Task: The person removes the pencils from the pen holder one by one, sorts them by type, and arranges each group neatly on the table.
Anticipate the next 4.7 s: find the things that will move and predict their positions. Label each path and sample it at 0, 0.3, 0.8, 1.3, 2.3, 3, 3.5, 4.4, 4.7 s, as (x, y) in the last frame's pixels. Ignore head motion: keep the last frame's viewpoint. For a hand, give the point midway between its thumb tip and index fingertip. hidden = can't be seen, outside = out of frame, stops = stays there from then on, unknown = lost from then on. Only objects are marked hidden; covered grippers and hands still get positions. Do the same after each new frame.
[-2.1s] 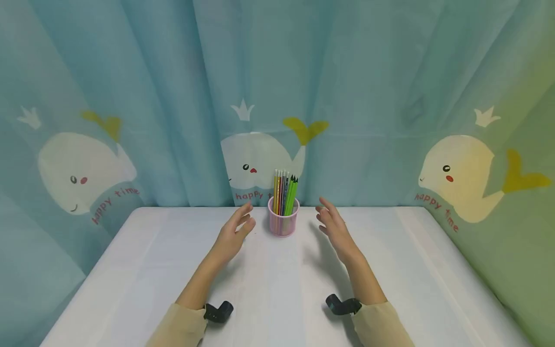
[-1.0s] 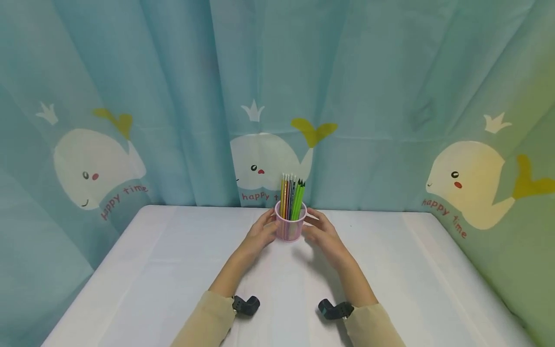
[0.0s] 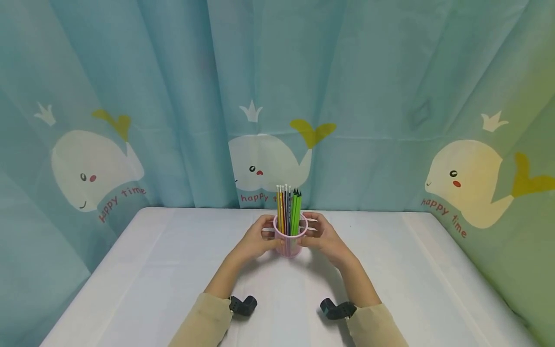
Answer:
pink pen holder: (290, 237) (290, 241) (290, 250) (289, 255) (289, 266) stops
green pencil: hidden hidden hidden hidden hidden hidden (305, 247) (313, 245) (317, 243)
left hand: (281, 230) (281, 236) (282, 242) (280, 248) (279, 260) stops
right hand: (300, 228) (299, 233) (297, 241) (298, 249) (301, 260) (306, 238) (306, 246) (316, 242) (322, 236)

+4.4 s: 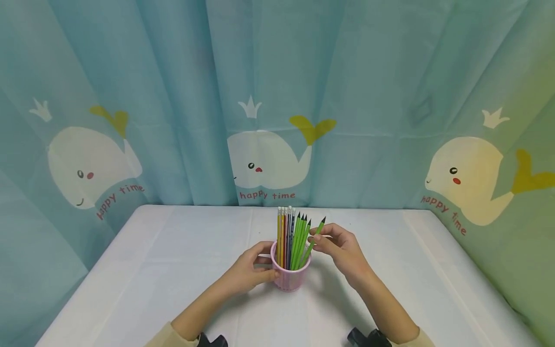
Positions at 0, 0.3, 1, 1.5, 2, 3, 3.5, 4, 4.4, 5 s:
green pencil: (312, 243) (317, 240) (339, 229) (341, 232) (340, 238) (339, 258) (335, 264) stops
right hand: (316, 240) (322, 233) (346, 219) (342, 223) (339, 225) (335, 239) (339, 244) (334, 242) (321, 241) (309, 243)

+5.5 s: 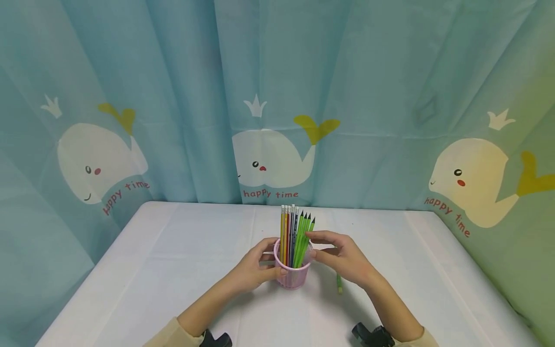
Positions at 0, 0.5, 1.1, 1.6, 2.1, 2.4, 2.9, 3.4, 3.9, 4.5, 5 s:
green pencil: (307, 241) (312, 238) (324, 227) (339, 232) (341, 233) (343, 236) (348, 240) (349, 249) (351, 253) (350, 259) (343, 262)
right hand: (309, 245) (315, 238) (335, 220) (345, 217) (350, 217) (349, 217) (349, 222) (349, 231) (349, 235) (347, 242) (346, 243)

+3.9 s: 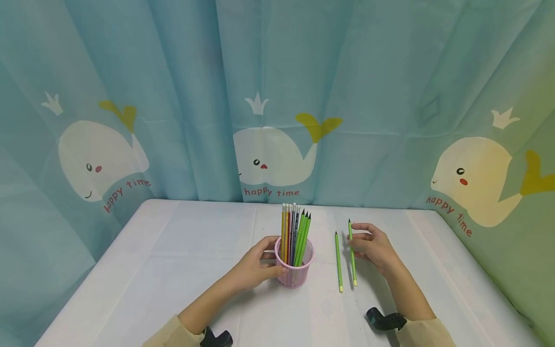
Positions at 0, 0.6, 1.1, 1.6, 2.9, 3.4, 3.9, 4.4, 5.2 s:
green pencil: (352, 253) (352, 258) (344, 261) stops
green pencil: hidden hidden hidden hidden (306, 239) (314, 232) (323, 230) (330, 227) (342, 228)
right hand: (351, 234) (348, 241) (347, 242) (336, 233) (310, 227) (321, 222) (333, 214) (339, 211) (349, 209)

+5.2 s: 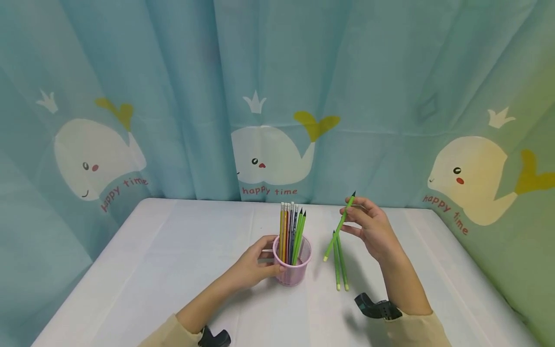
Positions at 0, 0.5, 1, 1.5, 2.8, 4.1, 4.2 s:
green pencil: (340, 227) (348, 230) (353, 233) (354, 238) (352, 253) (344, 257) (344, 257)
right hand: (347, 208) (353, 208) (355, 211) (355, 217) (349, 232) (323, 224) (320, 224)

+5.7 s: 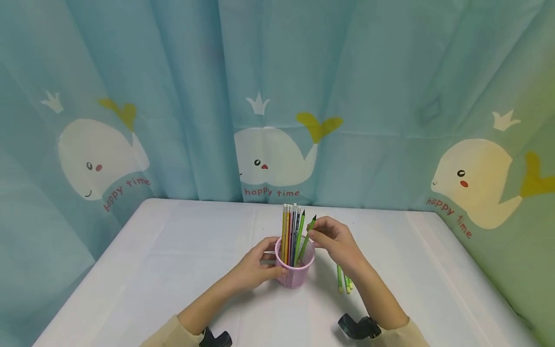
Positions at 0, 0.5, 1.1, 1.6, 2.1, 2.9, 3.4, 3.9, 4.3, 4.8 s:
green pencil: (306, 240) (315, 235) (327, 223) (334, 221) (339, 226) (347, 228) (350, 231) (353, 238) (354, 244) (355, 252)
right hand: (309, 232) (318, 226) (331, 217) (341, 211) (344, 210) (350, 211) (352, 215) (353, 223) (355, 226) (352, 233)

